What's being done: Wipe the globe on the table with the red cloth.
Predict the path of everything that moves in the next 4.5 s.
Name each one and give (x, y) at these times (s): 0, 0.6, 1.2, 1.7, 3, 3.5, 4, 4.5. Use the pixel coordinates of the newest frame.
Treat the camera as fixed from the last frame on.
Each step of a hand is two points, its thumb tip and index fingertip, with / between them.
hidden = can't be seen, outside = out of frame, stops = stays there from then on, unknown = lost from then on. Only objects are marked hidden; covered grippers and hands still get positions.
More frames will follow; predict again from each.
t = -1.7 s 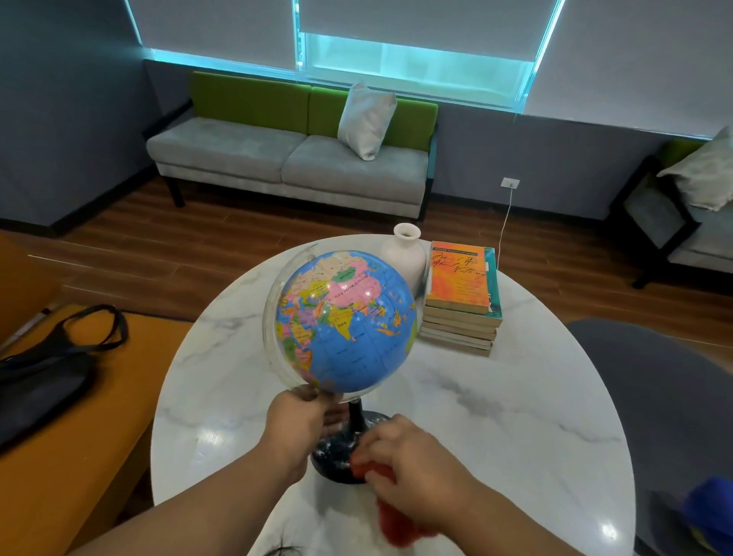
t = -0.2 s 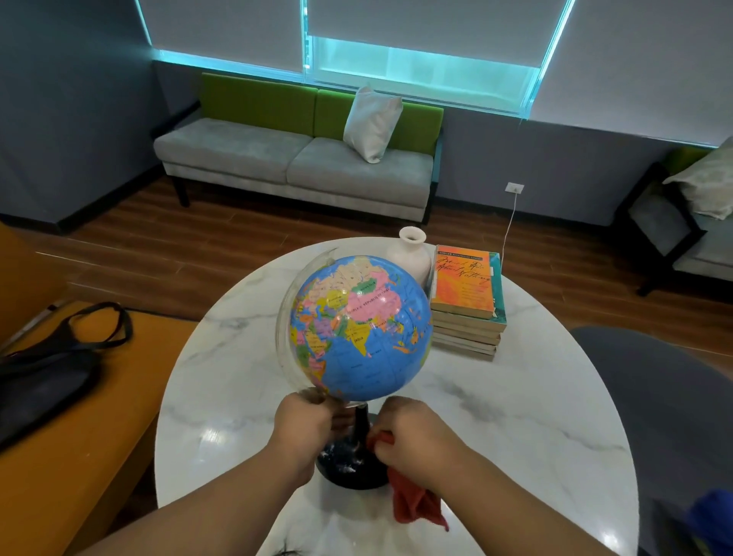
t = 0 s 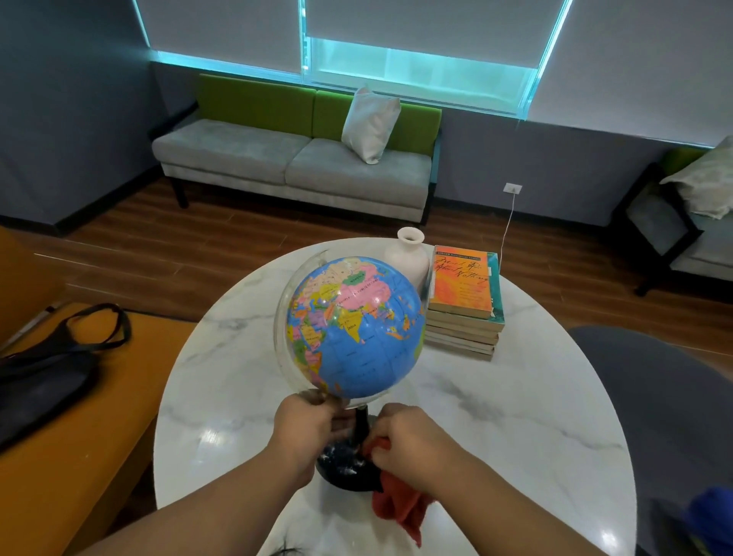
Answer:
blue desk globe on black stand: (354, 332) (354, 334) (357, 334) (360, 338) (358, 341) (361, 347) (361, 345) (361, 351)
red cloth: (400, 500) (403, 510) (397, 523) (399, 527) (413, 474) (414, 480) (412, 492) (421, 486)
left hand: (349, 399)/(348, 400) (348, 399)/(346, 398) (348, 403)/(348, 398) (347, 409)/(349, 400) (338, 406)/(341, 402) (338, 411)/(344, 407) (338, 406)/(344, 408) (335, 414)/(343, 409)
right hand: (376, 446)/(367, 441) (377, 466)/(363, 463) (368, 478)/(353, 478) (375, 475)/(357, 467) (392, 428)/(378, 424) (388, 442)/(376, 439) (388, 452)/(372, 448) (401, 445)/(388, 444)

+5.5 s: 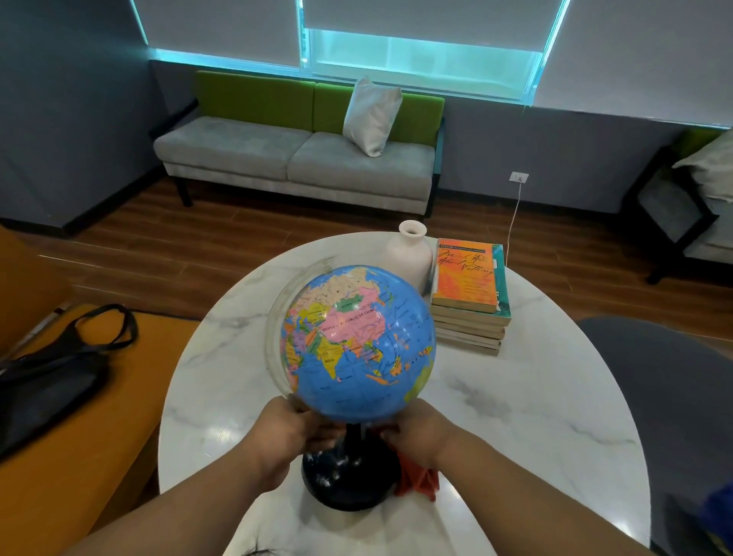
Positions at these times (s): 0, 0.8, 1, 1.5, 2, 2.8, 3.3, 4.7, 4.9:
blue desk globe on black stand: (356, 349) (355, 342) (356, 341) (351, 338) (365, 335) (407, 348) (385, 342) (358, 359) (357, 361)
red cloth: (417, 478) (404, 506) (402, 507) (412, 519) (426, 462) (419, 499) (446, 469) (409, 492) (405, 481)
left hand: (330, 415)/(338, 409) (337, 405)/(340, 400) (339, 403)/(341, 398) (337, 404)/(340, 396) (355, 416)/(362, 415) (366, 437)/(380, 427) (355, 410)/(349, 384) (346, 433)/(344, 406) (344, 434)/(348, 408)
right hand: (387, 433)/(369, 428) (386, 448)/(367, 445) (382, 458)/(362, 450) (395, 469)/(374, 462) (425, 415)/(402, 395) (400, 420)/(403, 433) (420, 406)/(413, 410) (392, 450)/(373, 454) (382, 442)/(371, 435)

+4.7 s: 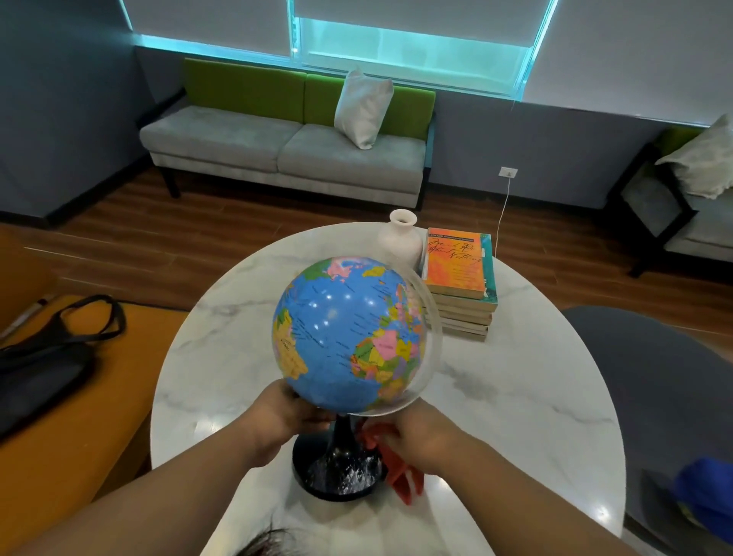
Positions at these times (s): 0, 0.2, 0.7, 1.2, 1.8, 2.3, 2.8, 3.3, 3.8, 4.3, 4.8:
blue desk globe on black stand: (349, 342) (348, 344) (356, 355) (343, 340) (352, 344) (352, 338) (351, 336) (337, 328) (346, 333) (345, 331) (334, 330)
red cloth: (399, 468) (394, 458) (409, 469) (399, 461) (400, 454) (414, 463) (407, 459) (405, 471) (406, 454) (395, 477) (382, 454)
left hand: (338, 412)/(335, 387) (336, 412)/(339, 388) (346, 419)/(343, 388) (330, 408)/(336, 386) (346, 403)/(347, 384) (339, 401)/(345, 383) (339, 400)/(343, 381) (330, 394)/(334, 376) (333, 394)/(338, 377) (340, 394)/(335, 375) (327, 394)/(329, 376)
right hand: (382, 429)/(364, 433) (373, 421)/(362, 416) (385, 446)/(385, 460) (380, 430)/(372, 436) (376, 430)/(381, 445) (400, 437)/(387, 437) (391, 426)/(377, 430) (393, 436)/(376, 435) (398, 426)/(383, 434) (395, 442)/(374, 438) (381, 439)/(363, 437)

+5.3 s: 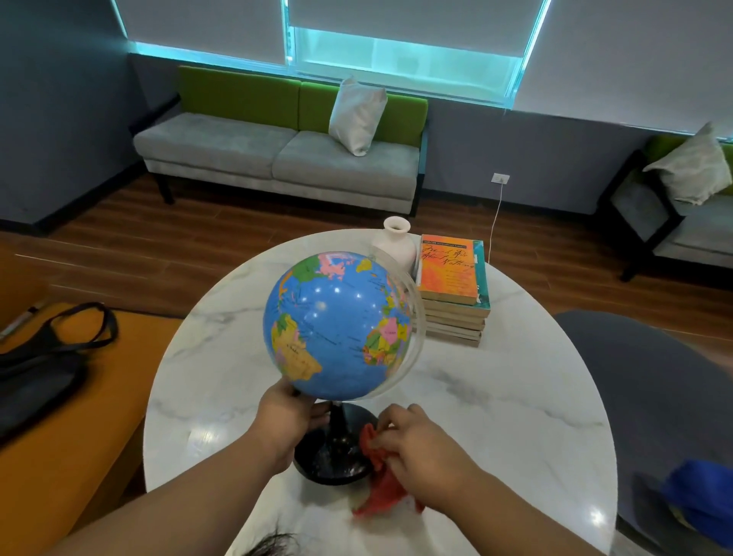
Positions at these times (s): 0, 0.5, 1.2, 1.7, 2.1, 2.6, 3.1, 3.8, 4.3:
blue desk globe on black stand: (338, 332) (333, 328) (331, 325) (349, 333) (346, 330) (352, 326) (351, 326) stops
red cloth: (381, 481) (365, 443) (359, 443) (392, 476) (399, 476) (380, 460) (365, 466) (367, 473) (403, 488)
right hand: (380, 450)/(360, 444) (370, 456)/(353, 447) (365, 461)/(347, 453) (379, 440)/(368, 432) (380, 437)/(363, 430) (365, 420)/(349, 413) (363, 460)/(342, 450) (361, 456)/(343, 450) (388, 447)/(367, 441)

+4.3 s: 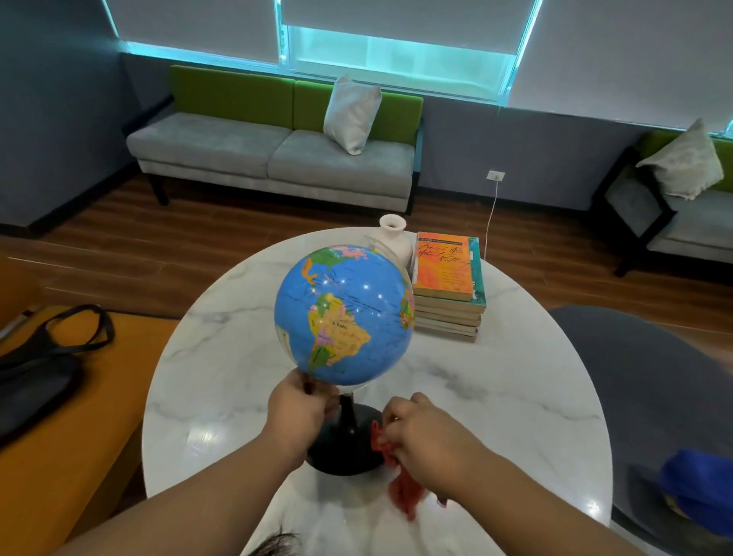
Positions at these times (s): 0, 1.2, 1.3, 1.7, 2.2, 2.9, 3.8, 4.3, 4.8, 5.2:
blue desk globe on black stand: (344, 321) (343, 326) (345, 328) (340, 330) (349, 338) (333, 326) (356, 408) (374, 408) (379, 430) (389, 339)
red cloth: (402, 483) (379, 490) (397, 481) (385, 504) (395, 474) (391, 458) (439, 450) (448, 470) (439, 456) (434, 446)
left hand: (331, 384)/(328, 381) (332, 390)/(330, 388) (330, 390)/(329, 388) (330, 400)/(326, 390) (329, 399)/(328, 390) (317, 392)/(313, 379) (339, 422)/(336, 407) (343, 427)/(358, 404) (340, 409)/(345, 414) (341, 384)/(339, 374)
right hand: (387, 443)/(365, 437) (368, 450)/(345, 446) (389, 439)/(369, 434) (374, 459)/(357, 451) (381, 435)/(371, 429) (385, 421)/(363, 402) (411, 394)/(403, 398) (426, 407)/(412, 419) (412, 415)/(411, 418) (439, 413)/(424, 404)

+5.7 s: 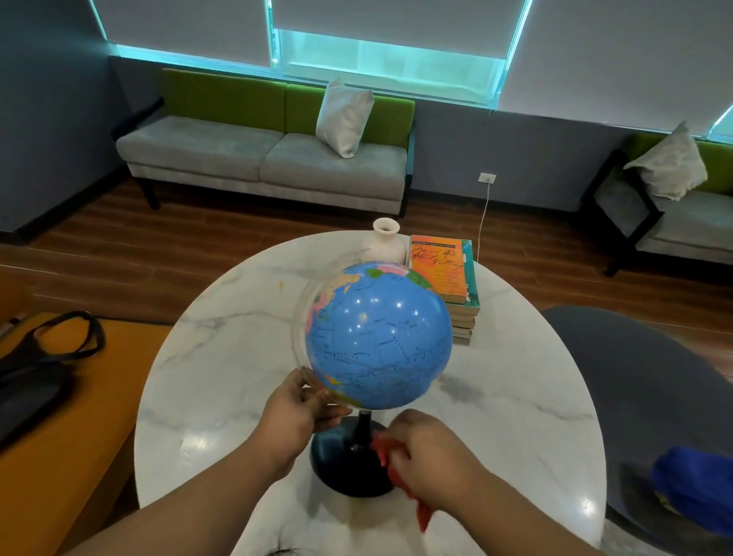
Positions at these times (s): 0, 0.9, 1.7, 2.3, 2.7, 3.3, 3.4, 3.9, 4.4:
blue desk globe on black stand: (377, 342) (378, 328) (376, 334) (376, 341) (357, 355) (340, 386) (338, 393) (304, 291) (299, 225)
red cloth: (399, 472) (368, 448) (412, 490) (396, 504) (428, 442) (427, 446) (428, 448) (417, 404) (403, 359)
left hand: (332, 390)/(328, 384) (342, 388)/(337, 389) (337, 391)/(329, 394) (336, 393)/(324, 393) (316, 405)/(310, 388) (248, 390)/(261, 384) (245, 391)/(257, 387) (227, 306)/(236, 299) (241, 240)/(249, 232)
right hand: (389, 446)/(374, 451) (366, 428)/(349, 401) (406, 448)/(387, 444) (381, 471)/(358, 462) (438, 409)/(417, 398) (416, 395)/(395, 383) (416, 397)/(395, 385) (424, 373)/(401, 357) (411, 332)/(392, 316)

